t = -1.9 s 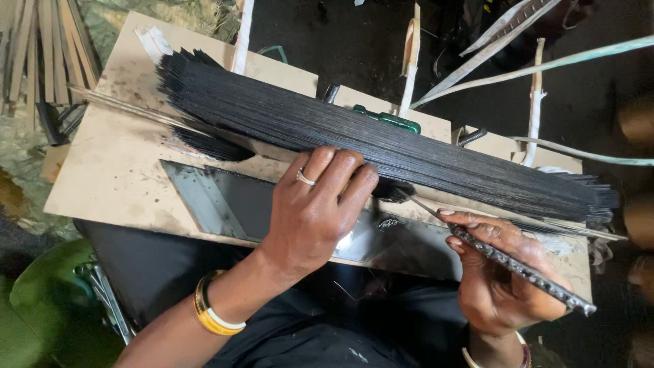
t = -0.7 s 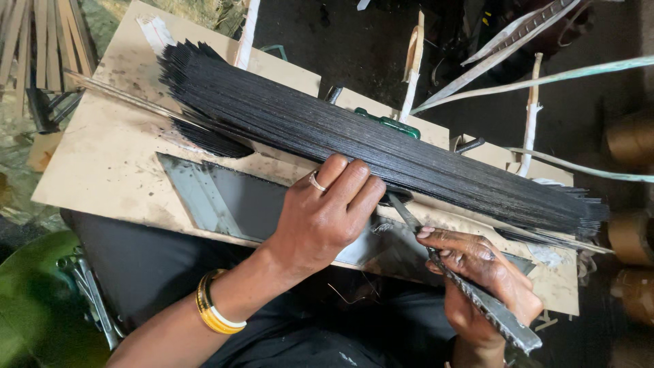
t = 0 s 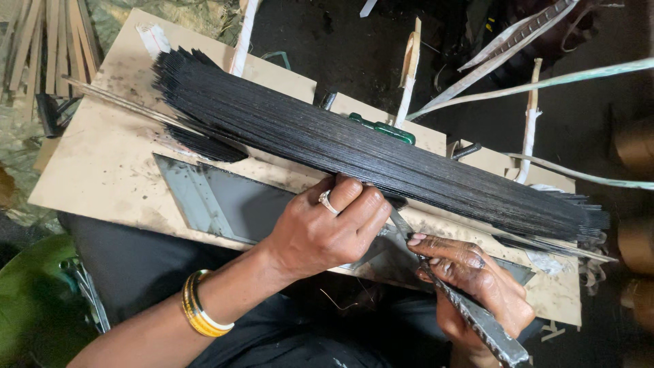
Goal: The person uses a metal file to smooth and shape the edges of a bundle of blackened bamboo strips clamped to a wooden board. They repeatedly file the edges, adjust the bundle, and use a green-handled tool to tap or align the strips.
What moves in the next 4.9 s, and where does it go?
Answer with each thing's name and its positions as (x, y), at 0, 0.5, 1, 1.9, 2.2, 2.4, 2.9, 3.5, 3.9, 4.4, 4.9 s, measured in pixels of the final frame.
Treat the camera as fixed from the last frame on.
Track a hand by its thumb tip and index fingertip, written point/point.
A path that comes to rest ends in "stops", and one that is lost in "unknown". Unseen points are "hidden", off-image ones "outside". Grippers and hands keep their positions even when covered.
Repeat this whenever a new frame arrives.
long metal file: (462, 298) (506, 226) (624, 234) (504, 149) stops
left hand: (375, 207)/(364, 211) (367, 201)/(363, 204) (354, 194)/(363, 178) (339, 193)/(355, 173) (335, 190)/(351, 175) (336, 189)/(349, 181) (335, 192)/(352, 177) (329, 193)/(337, 191) (336, 180)/(339, 184) (299, 175)/(303, 158) (359, 282)/(367, 211)
right hand: (433, 255)/(442, 263) (448, 217)/(461, 212) (560, 204)/(583, 208) (526, 238)/(529, 235) (534, 245)/(529, 242) (531, 244)/(529, 236) (534, 245)/(533, 242) (537, 247)/(533, 237) (538, 248)/(529, 236) (541, 239)/(533, 241) (407, 279)/(427, 237)

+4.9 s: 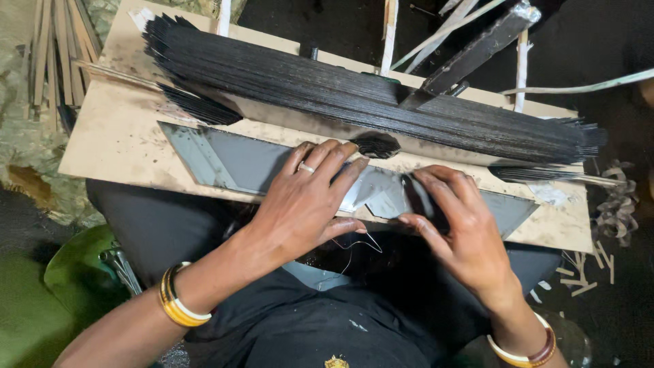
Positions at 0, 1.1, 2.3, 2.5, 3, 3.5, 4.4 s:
gray trapezoid metal sheet: (358, 189) (365, 147) (374, 139) (376, 138) (374, 140) (374, 137) (366, 131)
left hand: (362, 228)/(361, 159) (342, 133)/(349, 121) (340, 136)/(350, 133) (337, 138)/(349, 131) (335, 137)/(347, 129) (337, 130)/(345, 132) (280, 125)/(279, 110)
right hand: (408, 222)/(423, 179) (455, 182)/(472, 171) (454, 149)/(459, 149) (457, 152)/(456, 148) (446, 155)/(450, 151) (451, 151)/(446, 146) (460, 158)/(457, 161)

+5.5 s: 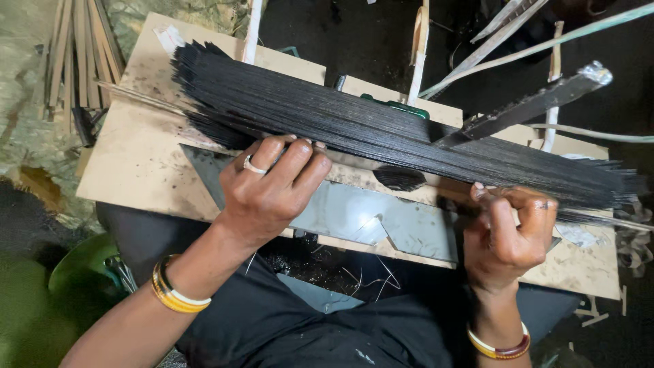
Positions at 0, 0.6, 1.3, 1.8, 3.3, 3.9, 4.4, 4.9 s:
gray trapezoid metal sheet: (399, 169) (404, 156) (401, 166) (401, 166) (404, 167) (413, 166) (402, 167) (404, 166)
left hand: (317, 150)/(314, 158) (333, 167)/(334, 157) (305, 150)/(315, 140) (310, 146)/(312, 143) (326, 165)/(321, 159) (331, 161)/(328, 164) (308, 155)/(312, 152) (325, 164)/(329, 151)
right hand: (488, 199)/(480, 192) (499, 194)/(497, 191) (517, 197)/(524, 197) (525, 197)/(524, 196) (534, 206)/(524, 205) (526, 198)/(525, 188) (543, 219)/(535, 209) (517, 208)/(518, 203)

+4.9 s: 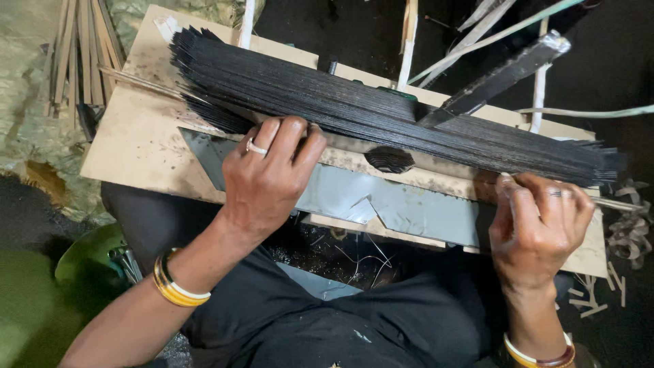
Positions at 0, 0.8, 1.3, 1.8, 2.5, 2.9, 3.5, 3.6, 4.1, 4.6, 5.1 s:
green-handled screwdriver: (396, 94) (396, 94) hidden hidden hidden hidden (243, 82) (239, 83) outside outside (231, 32)
thin bamboo sticks: (141, 83) (141, 83) (141, 83) (141, 83) (141, 83) (141, 83) (141, 83) (141, 83) (141, 83) (230, 118) (241, 116)
left hand: (316, 146)/(320, 133) (347, 235)/(341, 169) (177, 109)/(169, 98) (199, 120)/(188, 103) (207, 107)/(191, 118) (214, 113)/(194, 124) (227, 143)/(209, 138) (227, 144)/(210, 137) (221, 133)/(205, 124) (198, 109)/(185, 104) outside
right hand: (504, 189)/(505, 183) (405, 236)/(428, 179) (448, 107)/(440, 88) (437, 110)/(428, 102) (544, 132)/(538, 136) unknown

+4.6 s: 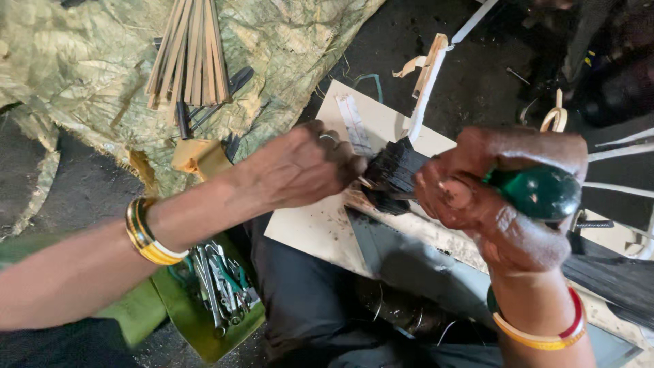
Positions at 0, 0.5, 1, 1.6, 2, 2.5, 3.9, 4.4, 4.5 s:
green-handled screwdriver: (516, 189) (485, 189) (451, 309) outside (521, 365) (626, 331) outside (647, 366) outside
thin bamboo sticks: (363, 181) (368, 177) (373, 173) (338, 171) (325, 163) stops
thin bamboo sticks: outside outside outside outside outside outside (641, 317) outside outside
left hand: (336, 167)/(323, 158) (124, 85)/(131, 88) (315, 164)/(350, 157) (331, 176)/(336, 148) (481, 364)/(513, 332) outside outside outside outside
right hand: (454, 191)/(480, 211) (425, 185)/(445, 211) (420, 276)/(434, 291) outside outside (625, 348)/outside (649, 323)/(649, 313) outside outside

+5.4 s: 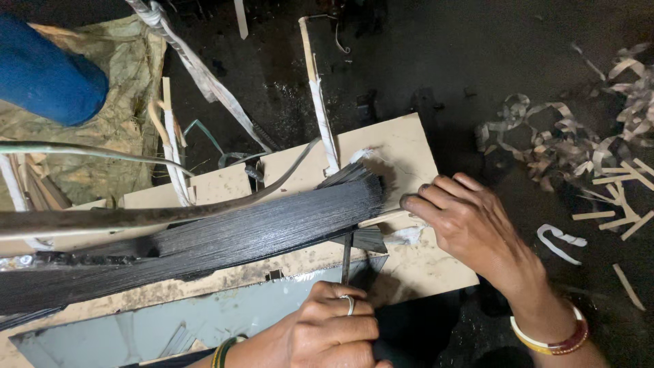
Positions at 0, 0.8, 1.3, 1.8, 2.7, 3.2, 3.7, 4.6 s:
green-handled screwdriver: (346, 266) (388, 322) (377, 142) (336, 140) stops
thin bamboo sticks: (388, 215) (412, 209) (412, 209) (412, 209) (412, 209) (412, 209) (412, 209) hidden
gray trapezoid metal sheet: (194, 322) (194, 322) (194, 322) (194, 322) (179, 321) (178, 320) (179, 324) (176, 273)
left hand: (393, 362)/(339, 354) outside/(372, 305) outside/(270, 359) (192, 365)/(160, 288) (195, 345)/(175, 292) (207, 339)/(177, 292) (191, 360)/(167, 309) (147, 285)/(127, 283)
right hand: (436, 207)/(414, 204) (434, 307)/(418, 298) (458, 148)/(450, 130) (381, 317)/(399, 276) (241, 322)/(231, 277) (232, 330)/(227, 282) (297, 313)/(292, 265) (336, 234)/(340, 238)

